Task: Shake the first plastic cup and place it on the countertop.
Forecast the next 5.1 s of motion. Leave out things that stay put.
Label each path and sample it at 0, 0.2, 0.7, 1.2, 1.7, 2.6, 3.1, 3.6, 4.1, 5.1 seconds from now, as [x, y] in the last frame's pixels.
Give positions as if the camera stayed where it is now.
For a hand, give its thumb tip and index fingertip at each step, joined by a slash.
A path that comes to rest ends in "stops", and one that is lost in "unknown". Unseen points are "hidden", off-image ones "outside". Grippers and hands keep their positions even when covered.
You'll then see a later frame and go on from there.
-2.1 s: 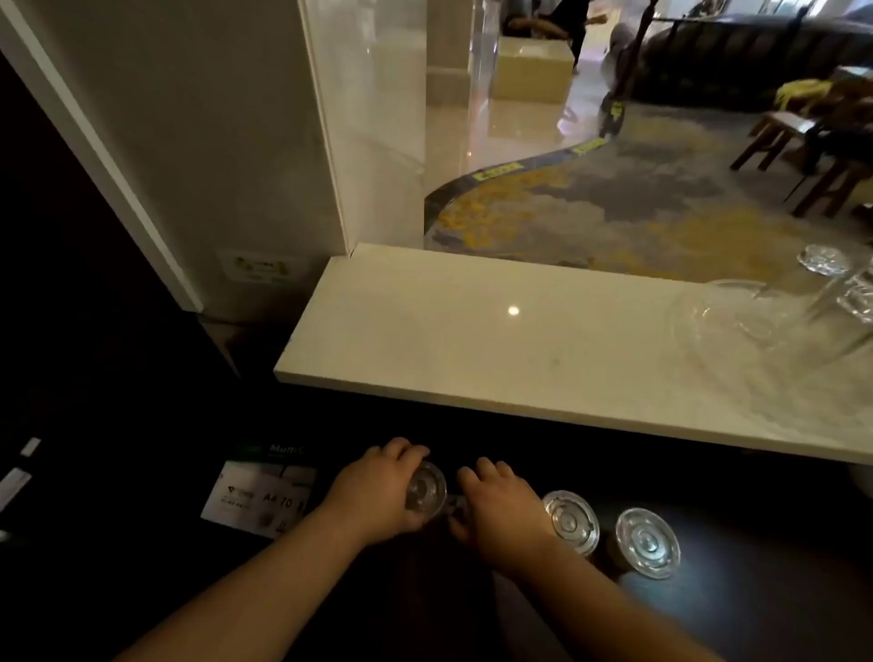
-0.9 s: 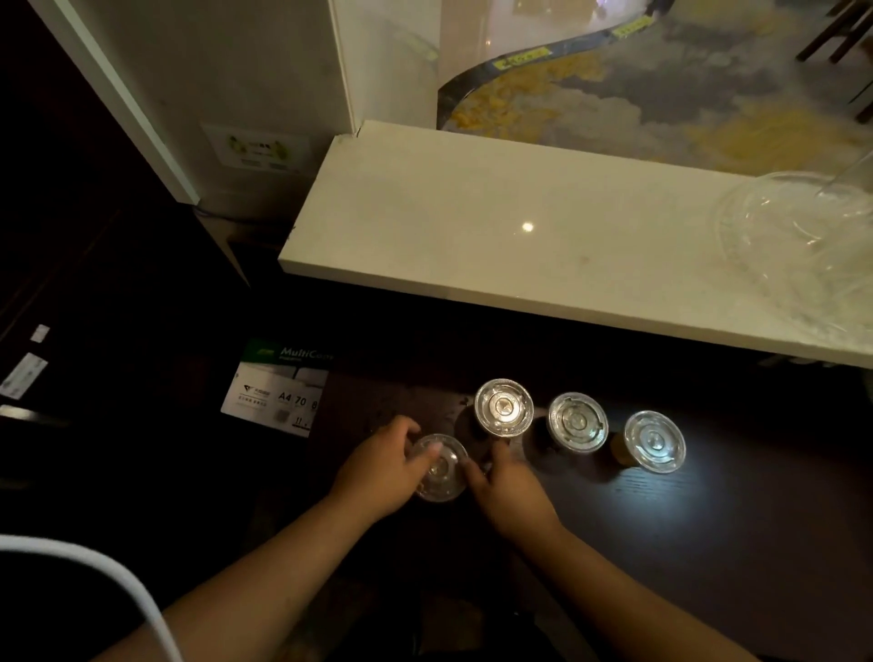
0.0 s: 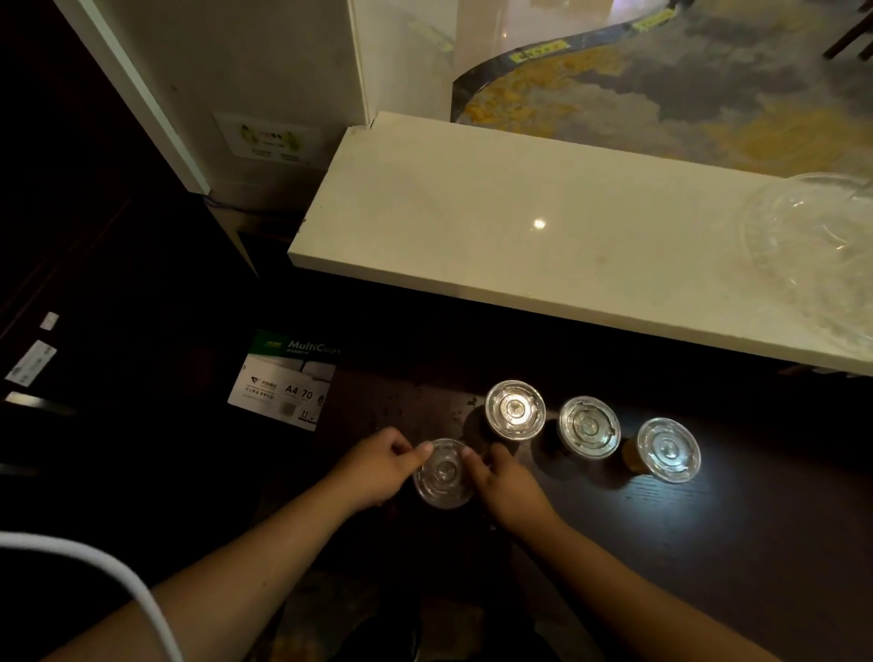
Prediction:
lidded plastic cup of brown drink: [445, 474] [447, 474] [444, 474] [444, 477] [450, 483] [458, 473] [457, 467] [462, 463] [470, 465] [495, 341]
left hand: [432, 444]/[412, 458] [427, 456]/[412, 471] [427, 482]/[420, 497] [423, 465]/[412, 481] [437, 465]/[415, 482] [445, 445]/[429, 457] [439, 469]/[430, 482] [474, 490]/[460, 417] [472, 498]/[468, 420] [481, 264]/[506, 289]
right hand: [463, 448]/[476, 471] [465, 468]/[467, 489] [462, 450]/[475, 469] [466, 469]/[471, 493] [467, 467]/[477, 485] [476, 466]/[478, 487] [476, 448]/[488, 473] [471, 446]/[483, 478] [499, 446]/[482, 464] [540, 314]/[515, 311]

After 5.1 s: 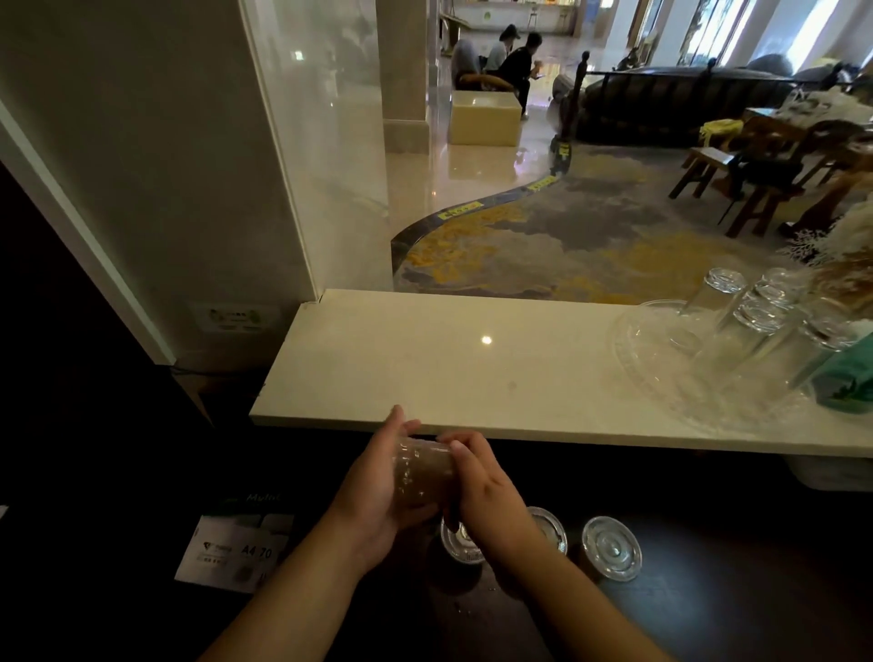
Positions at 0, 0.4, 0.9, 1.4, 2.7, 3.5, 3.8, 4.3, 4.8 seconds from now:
lidded plastic cup of brown drink: [424, 472] [409, 492] [441, 442] [451, 417] [441, 415] [446, 412] [453, 410] [446, 411] [452, 407]
left hand: [405, 412]/[430, 427] [393, 455]/[434, 456] [419, 403]/[437, 438] [432, 447]/[428, 372] [421, 384]/[424, 392] [422, 381]/[427, 382] [430, 414]/[426, 369] [417, 373]/[430, 389] [428, 406]/[424, 369]
right hand: [455, 445]/[436, 446] [427, 443]/[422, 449] [467, 422]/[458, 397] [482, 404]/[468, 402] [470, 425]/[465, 385] [474, 422]/[469, 384] [481, 395]/[466, 390] [476, 424]/[468, 384] [482, 421]/[475, 383]

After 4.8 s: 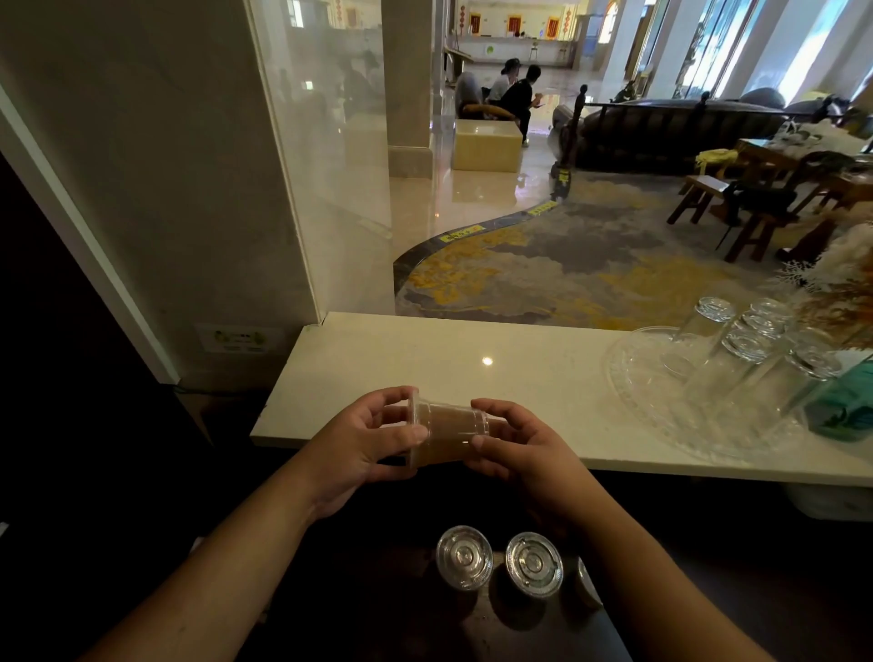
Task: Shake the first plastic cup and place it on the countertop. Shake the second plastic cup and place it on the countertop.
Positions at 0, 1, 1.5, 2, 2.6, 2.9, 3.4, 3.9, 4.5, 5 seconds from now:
lidded plastic cup of brown drink: [447, 431] [415, 367] [414, 347] [413, 337] [408, 317] [413, 316] [414, 326] [417, 342] [410, 351] [410, 351]
left hand: [423, 430]/[421, 394] [436, 380]/[416, 331] [428, 362]/[413, 316] [430, 346]/[409, 307] [380, 318]/[428, 320] [384, 309]/[423, 316] [435, 334]/[406, 285] [433, 357]/[412, 315] [440, 377]/[424, 341] [454, 530]/[449, 511]
right hand: [476, 446]/[470, 408] [412, 413]/[425, 378] [395, 367]/[410, 347] [405, 363]/[421, 344] [407, 286]/[409, 245] [421, 286]/[422, 245] [403, 358]/[417, 336] [404, 364]/[415, 346] [443, 387]/[455, 362] [481, 565]/[493, 591]

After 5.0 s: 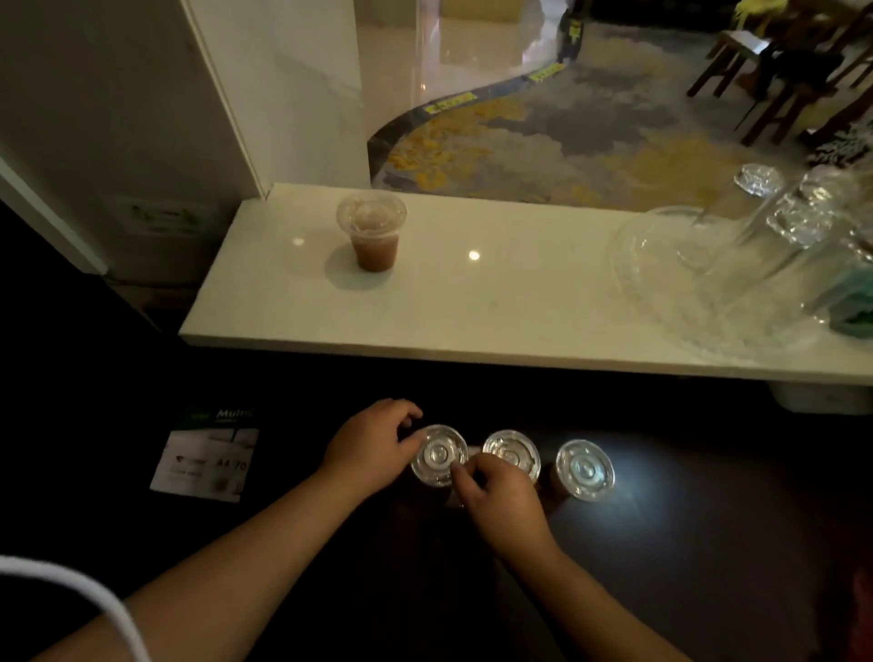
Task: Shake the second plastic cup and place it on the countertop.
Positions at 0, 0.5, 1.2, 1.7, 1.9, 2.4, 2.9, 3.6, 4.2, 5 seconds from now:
lidded plastic cup of brown drink: [439, 456] [426, 471] [411, 503] [413, 504] [413, 500] [416, 500] [419, 496] [413, 490] [411, 490] [419, 492]
left hand: [426, 431]/[422, 412] [411, 472]/[402, 460] [394, 504]/[394, 510] [395, 479]/[383, 490] [396, 501]/[391, 509] [404, 469]/[387, 479] [403, 491]/[390, 503] [400, 495]/[398, 503] [384, 489]/[375, 506] [441, 499]/[433, 475]
right hand: [454, 467]/[465, 490] [446, 466]/[441, 491] [414, 472]/[428, 484] [426, 493]/[437, 515] [425, 472]/[434, 492] [428, 487]/[435, 508] [428, 464]/[443, 485] [423, 464]/[434, 479] [424, 466]/[434, 485] [457, 489]/[442, 507]

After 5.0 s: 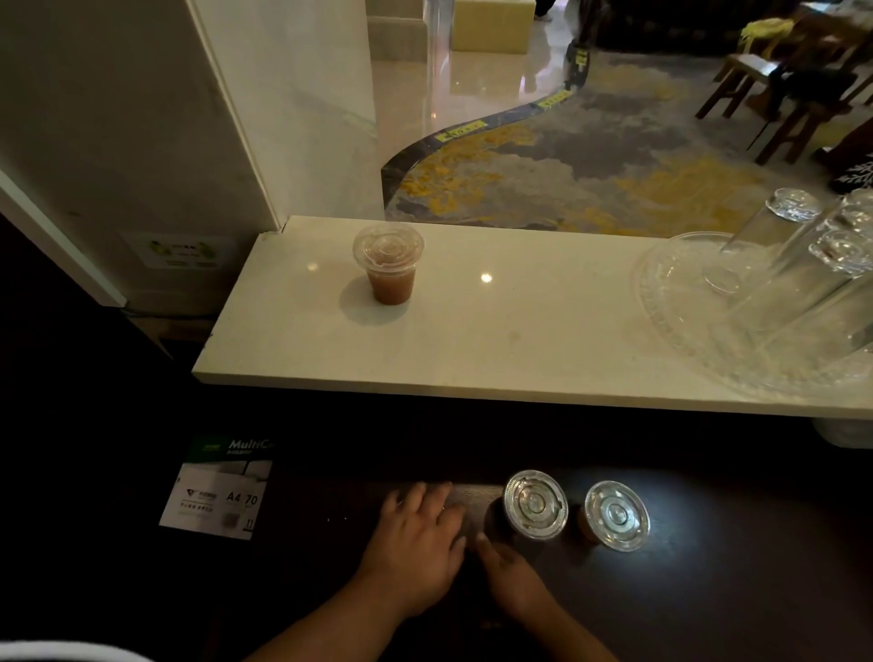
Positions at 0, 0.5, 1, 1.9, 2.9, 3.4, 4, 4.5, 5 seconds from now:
lidded plastic cup of brown drink: [438, 539] [444, 539] [437, 534] [475, 324] [489, 300] [513, 300] [503, 303] [519, 293] [506, 311]
left hand: [462, 548]/[453, 520] [456, 561]/[459, 489] [443, 572]/[438, 491] [455, 295]/[436, 251] [455, 211]/[464, 268] [485, 337]/[479, 225] [482, 229]/[475, 250] [500, 303]/[483, 216] [476, 237]/[474, 259]
right hand: [479, 536]/[463, 555] [479, 536]/[462, 562] [457, 533]/[439, 556] [520, 319]/[496, 298] [532, 311]/[525, 253] [563, 266]/[524, 276] [552, 316]/[539, 251] [567, 277]/[529, 272] [550, 334]/[540, 258]

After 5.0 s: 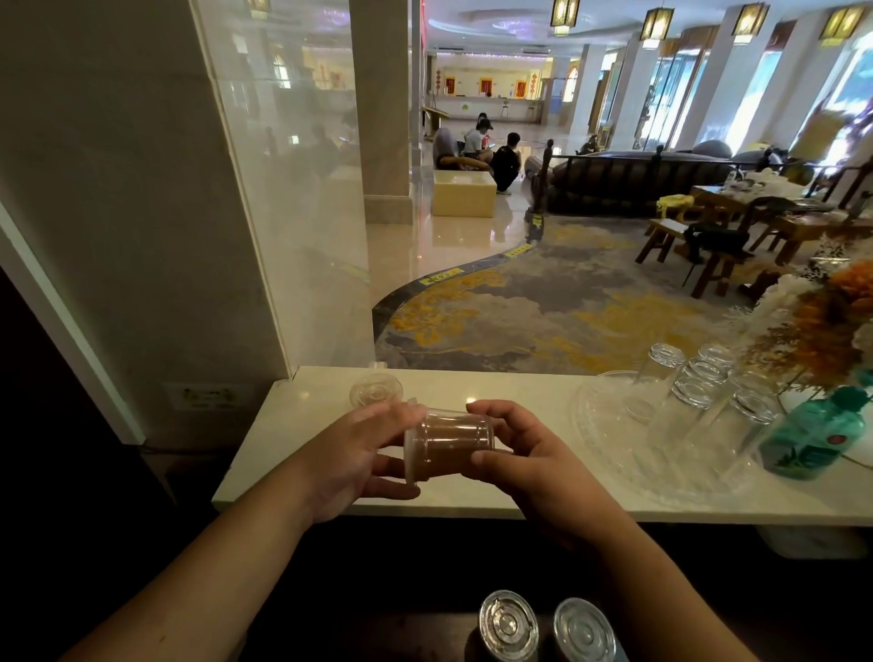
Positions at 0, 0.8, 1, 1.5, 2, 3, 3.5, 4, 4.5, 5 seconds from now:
lidded plastic cup of brown drink: [449, 445] [453, 442] [456, 441] [464, 438] [463, 433] [431, 330] [445, 331] [513, 328] [524, 336] [463, 312]
left hand: [426, 403]/[431, 410] [422, 382]/[437, 415] [435, 392]/[442, 417] [443, 449]/[437, 383] [452, 442]/[434, 379] [377, 341]/[475, 361] [394, 345]/[499, 366] [449, 347]/[545, 350] [461, 358]/[547, 357] [420, 283]/[439, 299]
right hand: [474, 459]/[468, 411] [480, 453]/[474, 414] [480, 456]/[476, 410] [494, 430]/[476, 414] [496, 424]/[478, 409] [415, 281]/[427, 222] [430, 281]/[446, 218] [516, 278]/[508, 208] [531, 288]/[518, 224] [506, 312]/[500, 276]

